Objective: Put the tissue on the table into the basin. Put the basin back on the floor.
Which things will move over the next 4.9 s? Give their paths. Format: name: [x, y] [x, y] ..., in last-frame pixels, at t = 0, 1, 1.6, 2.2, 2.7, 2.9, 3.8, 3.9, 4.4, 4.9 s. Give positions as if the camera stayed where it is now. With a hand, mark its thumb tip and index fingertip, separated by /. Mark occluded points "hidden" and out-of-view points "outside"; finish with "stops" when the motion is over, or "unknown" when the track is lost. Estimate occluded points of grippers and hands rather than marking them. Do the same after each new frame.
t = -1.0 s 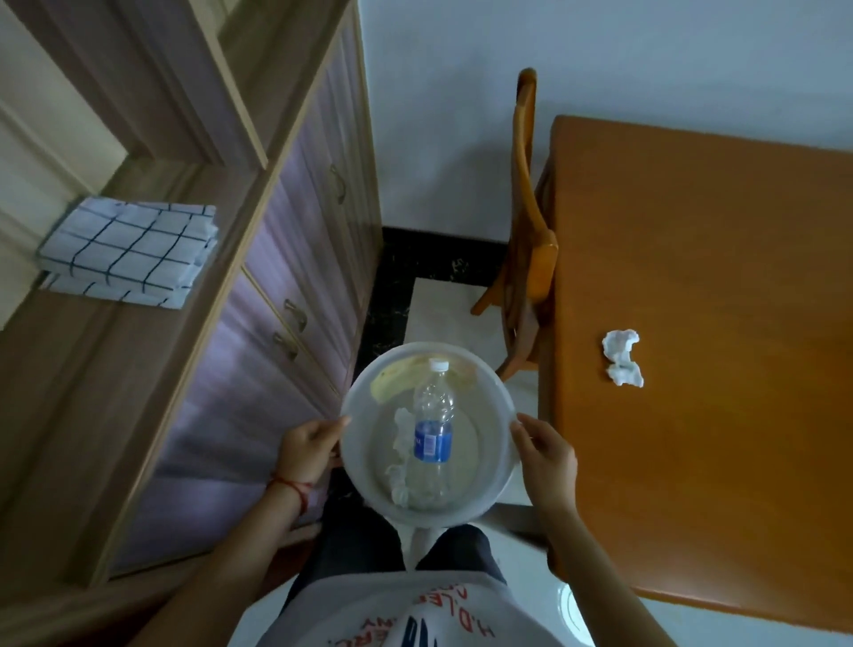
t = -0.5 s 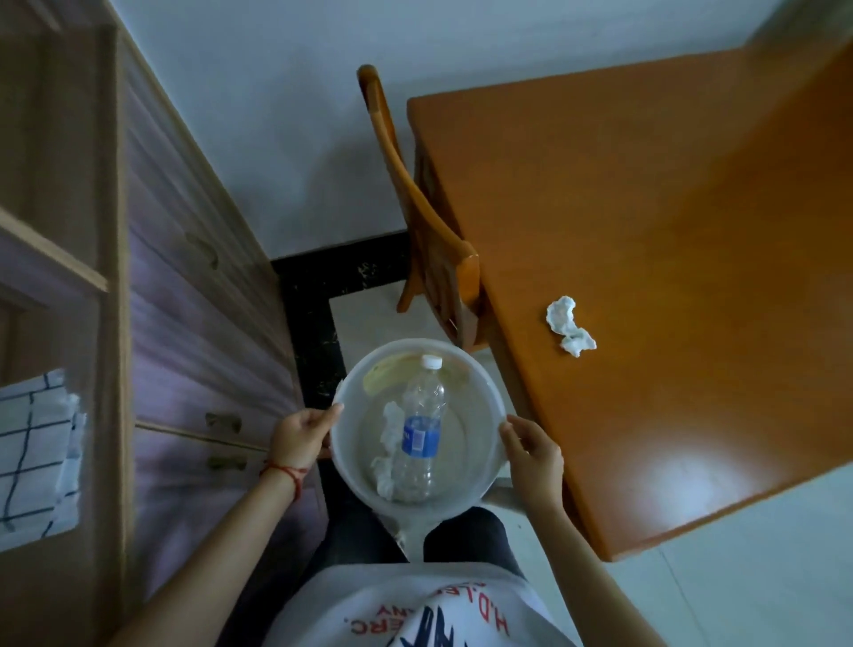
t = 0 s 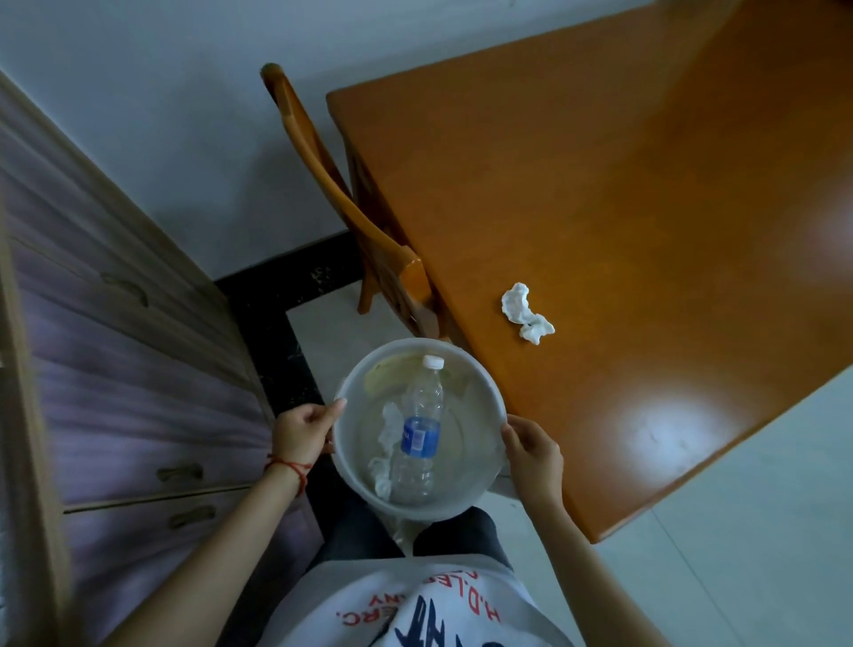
translucent plastic basin: [418, 428] [418, 427] [421, 428] [415, 434] [391, 447] [387, 461] [462, 627] outside outside outside
crumpled white tissue: [525, 313] [525, 313] [513, 319] [444, 444] [425, 479] [423, 491] outside outside outside outside
left hand: [344, 400]/[336, 425] [339, 398]/[337, 426] [340, 403]/[338, 432] [336, 414]/[335, 442] [300, 441]/[301, 473] [297, 460]/[301, 493] [356, 636]/outside outside outside outside
right hand: [507, 423]/[501, 415] [528, 314]/[543, 295] [515, 333]/[521, 318] [457, 408]/[468, 376] [476, 421]/[474, 407] [472, 433]/[470, 415] [553, 581]/[540, 559] [568, 609]/[555, 586] outside outside

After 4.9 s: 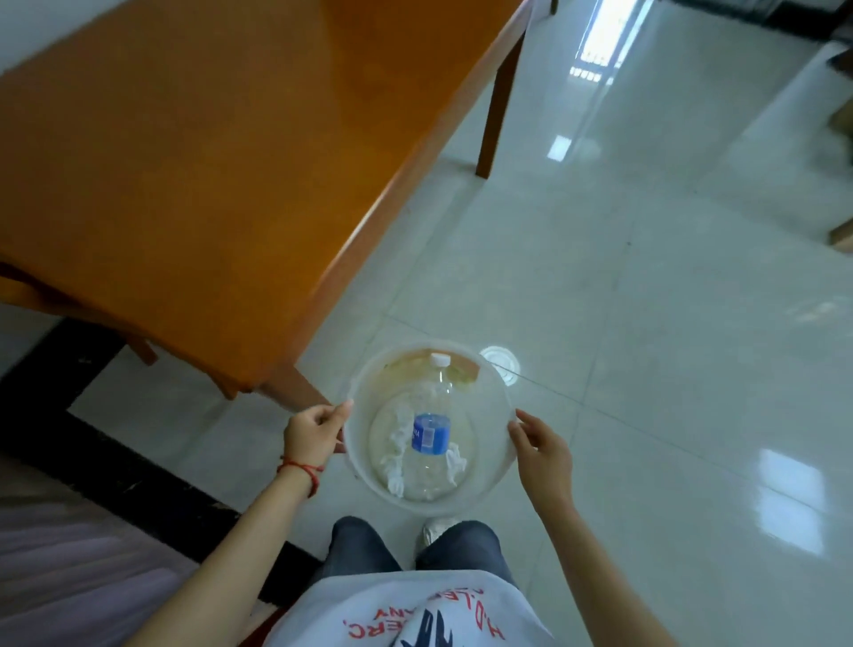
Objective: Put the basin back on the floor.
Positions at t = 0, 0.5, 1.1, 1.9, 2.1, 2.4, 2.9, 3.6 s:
translucent plastic basin: [429, 427] [525, 334] [583, 189] [634, 72] [627, 47] [620, 31] [591, 60] [530, 149]
crumpled white tissue: [456, 463] [545, 370] [596, 214] [650, 86] [642, 59] [634, 41] [608, 66] [542, 152]
left hand: [353, 401]/[349, 428] [459, 297]/[451, 317] [529, 156]/[522, 172] [586, 54]/[585, 64] [583, 31]/[582, 41] [577, 16]/[571, 33] [553, 56]/[555, 61] [502, 148]/[504, 152]
right hand: [514, 423]/[511, 408] [606, 339]/[600, 331] [654, 197]/[650, 197] [693, 69]/[688, 73] [681, 47]/[678, 49] [669, 27]/[665, 30] [629, 55]/[625, 58] [558, 145]/[556, 147]

